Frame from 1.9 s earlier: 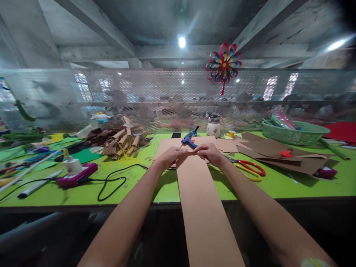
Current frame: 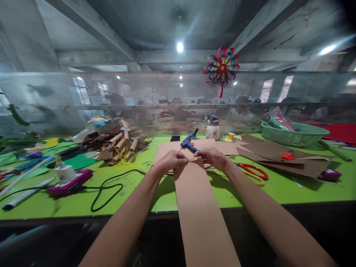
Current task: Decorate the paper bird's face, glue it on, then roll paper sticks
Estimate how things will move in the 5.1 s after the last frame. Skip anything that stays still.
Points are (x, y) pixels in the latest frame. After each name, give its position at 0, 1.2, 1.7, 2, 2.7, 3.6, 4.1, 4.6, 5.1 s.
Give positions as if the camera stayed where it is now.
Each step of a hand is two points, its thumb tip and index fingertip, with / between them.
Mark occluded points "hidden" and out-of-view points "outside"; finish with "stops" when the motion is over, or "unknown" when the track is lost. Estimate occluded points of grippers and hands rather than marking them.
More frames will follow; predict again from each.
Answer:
long tan paper strip: (199, 208) (200, 210) (200, 211) (203, 211) (205, 210) (208, 209) (208, 210) (207, 209) (210, 206)
left hand: (190, 162)/(187, 165) (189, 163)/(187, 166) (191, 164)/(187, 167) (188, 160)/(184, 166) (191, 161)/(182, 167) (190, 160)/(184, 167) (192, 160)/(187, 167) (190, 157)/(185, 163) (188, 154)/(188, 157)
right hand: (197, 153)/(195, 158) (191, 161)/(195, 167) (192, 162)/(193, 166) (194, 161)/(194, 162) (194, 159)/(196, 163) (196, 158)/(198, 163) (195, 160)/(196, 165) (198, 154)/(200, 160) (201, 151)/(205, 157)

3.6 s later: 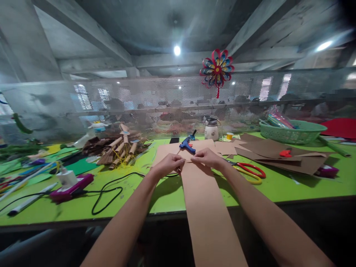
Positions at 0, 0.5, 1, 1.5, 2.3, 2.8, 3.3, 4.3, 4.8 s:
long tan paper strip: (206, 209) (206, 210) (205, 209) (207, 206) (203, 206) (207, 206) (209, 203) (211, 206) (203, 222)
left hand: (187, 162)/(182, 168) (189, 162)/(184, 168) (187, 159)/(183, 165) (185, 156)/(186, 159) (187, 159)/(187, 162) (188, 159)/(187, 163) (185, 156)/(184, 160) (191, 160)/(194, 157) (185, 152)/(190, 157)
right hand: (193, 160)/(196, 164) (192, 161)/(194, 166) (194, 155)/(197, 161) (198, 152)/(202, 158) (193, 160)/(191, 160) (195, 156)/(196, 160) (196, 150)/(201, 157) (198, 152)/(198, 156) (195, 140)/(198, 142)

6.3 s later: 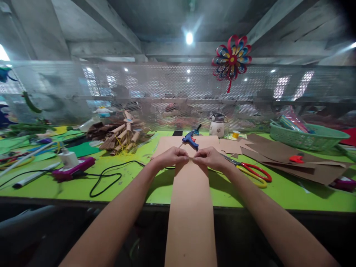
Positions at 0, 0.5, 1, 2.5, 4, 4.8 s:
long tan paper strip: (191, 208) (191, 209) (190, 207) (186, 201) (198, 186) (205, 192)
left hand: (189, 160)/(190, 162) (187, 161)/(189, 157) (187, 158)/(187, 155) (188, 155)/(188, 159) (190, 153)/(191, 158) (196, 156)/(198, 158)
right hand: (196, 161)/(195, 163) (198, 160)/(194, 159) (200, 156)/(195, 154) (204, 156)/(195, 150) (206, 155)/(200, 146) (198, 153)/(198, 155)

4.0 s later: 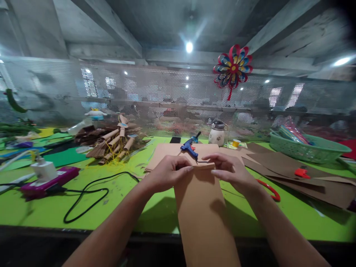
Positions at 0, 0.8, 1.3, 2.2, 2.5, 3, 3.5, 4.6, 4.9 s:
long tan paper strip: (202, 213) (211, 220) (210, 221) (211, 222) (211, 222) (213, 223) (210, 225) (211, 226) (211, 229)
left hand: (193, 169)/(193, 175) (199, 173)/(200, 173) (197, 171)/(196, 177) (199, 172)/(200, 177) (199, 173)/(200, 177) (200, 174)/(196, 181) (199, 174)/(195, 180) (194, 172)/(188, 180) (195, 175)/(189, 182)
right hand: (211, 173)/(204, 161) (201, 169)/(201, 170) (206, 167)/(202, 167) (204, 168)/(202, 170) (203, 169)/(203, 172) (205, 166)/(205, 172) (207, 164)/(203, 171) (208, 162)/(204, 170) (204, 169)/(202, 173)

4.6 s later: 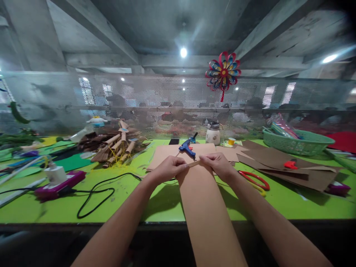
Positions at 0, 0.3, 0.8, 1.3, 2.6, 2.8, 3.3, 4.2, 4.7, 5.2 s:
long tan paper strip: (206, 211) (206, 214) (214, 216) (212, 213) (213, 208) (218, 209) (198, 212) (200, 218) (202, 216) (204, 217)
left hand: (190, 167)/(186, 174) (191, 170)/(187, 177) (193, 172)/(188, 177) (190, 169)/(186, 174) (186, 162)/(186, 166) (191, 169)/(191, 173) (191, 168)/(194, 170) (189, 164)/(192, 164) (189, 166)/(191, 165) (193, 167)/(188, 178)
right hand: (201, 158)/(199, 165) (199, 164)/(197, 168) (201, 163)/(201, 169) (202, 161)/(202, 166) (211, 152)/(202, 148) (204, 174)/(193, 162) (199, 169)/(199, 171) (200, 164)/(195, 157) (201, 166)/(196, 162) (200, 169)/(195, 167)

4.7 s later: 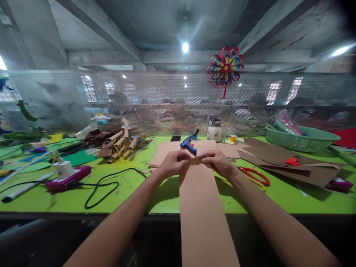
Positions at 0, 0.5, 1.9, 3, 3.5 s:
left hand: (189, 162)/(192, 160) (193, 163)/(189, 173) (194, 162)/(196, 163) (194, 160)/(193, 166) (194, 161)/(192, 165)
right hand: (202, 162)/(197, 158) (200, 164)/(196, 162) (201, 164)/(203, 165) (200, 161)/(196, 157) (200, 159)/(197, 158)

